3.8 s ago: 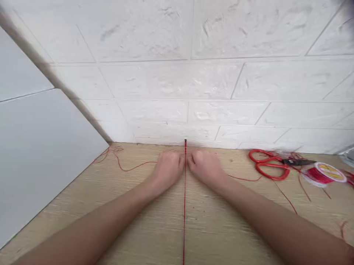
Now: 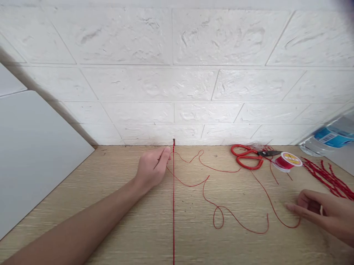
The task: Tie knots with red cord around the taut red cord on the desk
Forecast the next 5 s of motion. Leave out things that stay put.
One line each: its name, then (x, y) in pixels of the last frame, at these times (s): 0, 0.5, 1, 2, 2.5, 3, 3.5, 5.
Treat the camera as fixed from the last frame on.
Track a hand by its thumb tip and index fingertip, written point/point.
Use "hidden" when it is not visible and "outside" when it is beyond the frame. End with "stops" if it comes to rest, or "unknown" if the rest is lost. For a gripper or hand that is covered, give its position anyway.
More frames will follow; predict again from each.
thin red knotting cord: (189, 162) (188, 163) (188, 162) (185, 162) (185, 162) (186, 162) (186, 161) (174, 175)
left hand: (168, 150)/(169, 163) (169, 152)/(169, 164) (168, 150)/(169, 163) (170, 150)/(170, 162) (170, 162)/(172, 162) (167, 168)/(174, 167) (174, 170)/(174, 172) (140, 117)/(133, 118)

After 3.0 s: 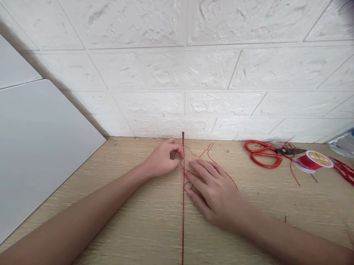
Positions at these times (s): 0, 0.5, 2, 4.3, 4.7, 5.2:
thin red knotting cord: (195, 155) (195, 155) (183, 168) (181, 167) (182, 168) (182, 165)
left hand: (175, 160)/(182, 160) (183, 163)/(182, 165) (149, 106)/(142, 107) unknown
right hand: (191, 191)/(184, 174) (190, 192)/(184, 172) (190, 192)/(184, 173) (192, 191)/(185, 174) (198, 177)/(197, 175) (205, 170)/(205, 173)

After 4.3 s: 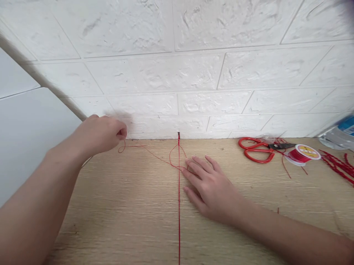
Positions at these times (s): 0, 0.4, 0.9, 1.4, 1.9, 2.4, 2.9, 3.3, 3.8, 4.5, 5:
thin red knotting cord: (177, 166) (179, 167) (179, 165) (179, 160) (181, 161) (181, 160) (182, 159) (181, 160) (178, 156) (179, 151) (179, 149)
right hand: (188, 188)/(181, 172) (194, 175)/(193, 173) (201, 168)/(201, 171) (201, 164)/(197, 160) (201, 163)/(200, 165) (201, 166)/(194, 157) (199, 165)/(198, 167) (192, 167)/(192, 162) (190, 161)/(193, 164) (191, 154)/(192, 157) (194, 153)/(196, 154)

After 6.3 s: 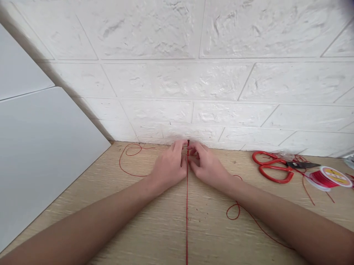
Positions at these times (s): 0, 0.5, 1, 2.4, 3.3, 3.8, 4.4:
thin red knotting cord: (188, 154) (189, 155) (189, 155) (190, 157) (191, 156) (190, 159) (189, 167)
left hand: (182, 157)/(187, 143) (184, 156)/(186, 158) (185, 156)/(187, 156) (187, 157)/(186, 163) (186, 159)/(182, 164) (194, 176)/(190, 180) (185, 174)/(195, 152)
right hand: (192, 160)/(186, 149) (193, 157)/(193, 161) (194, 157)/(195, 161) (195, 157)/(198, 161) (195, 157)/(198, 160) (189, 159)/(199, 166) (195, 176)/(192, 180)

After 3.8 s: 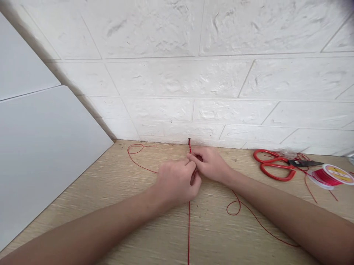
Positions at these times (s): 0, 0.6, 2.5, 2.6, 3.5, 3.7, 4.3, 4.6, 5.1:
thin red knotting cord: (190, 157) (189, 164) (201, 156) stops
left hand: (195, 173)/(191, 177) (185, 171)/(196, 150) (184, 150)/(183, 165) stops
right hand: (190, 157)/(199, 164) (195, 172)/(193, 177) unknown

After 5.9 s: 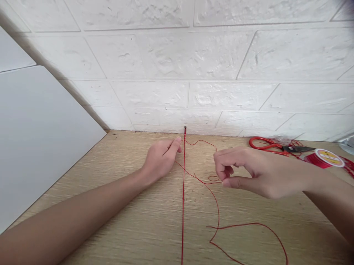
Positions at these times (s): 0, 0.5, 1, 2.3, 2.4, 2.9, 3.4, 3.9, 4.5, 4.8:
left hand: (181, 139)/(180, 154) (181, 138)/(181, 154) (181, 139)/(180, 155) (178, 148)/(180, 155) (177, 152)/(181, 154) (181, 154)/(180, 157) (177, 142)/(177, 145) (171, 129)/(168, 133) unknown
right hand: (225, 182)/(227, 183) (238, 167)/(248, 169) (212, 202)/(217, 206) (195, 188)/(187, 177) (195, 187)/(187, 175) (194, 185)/(185, 173) (195, 184)/(186, 174) (196, 183)/(186, 174) (197, 182)/(187, 175) (197, 180)/(187, 175)

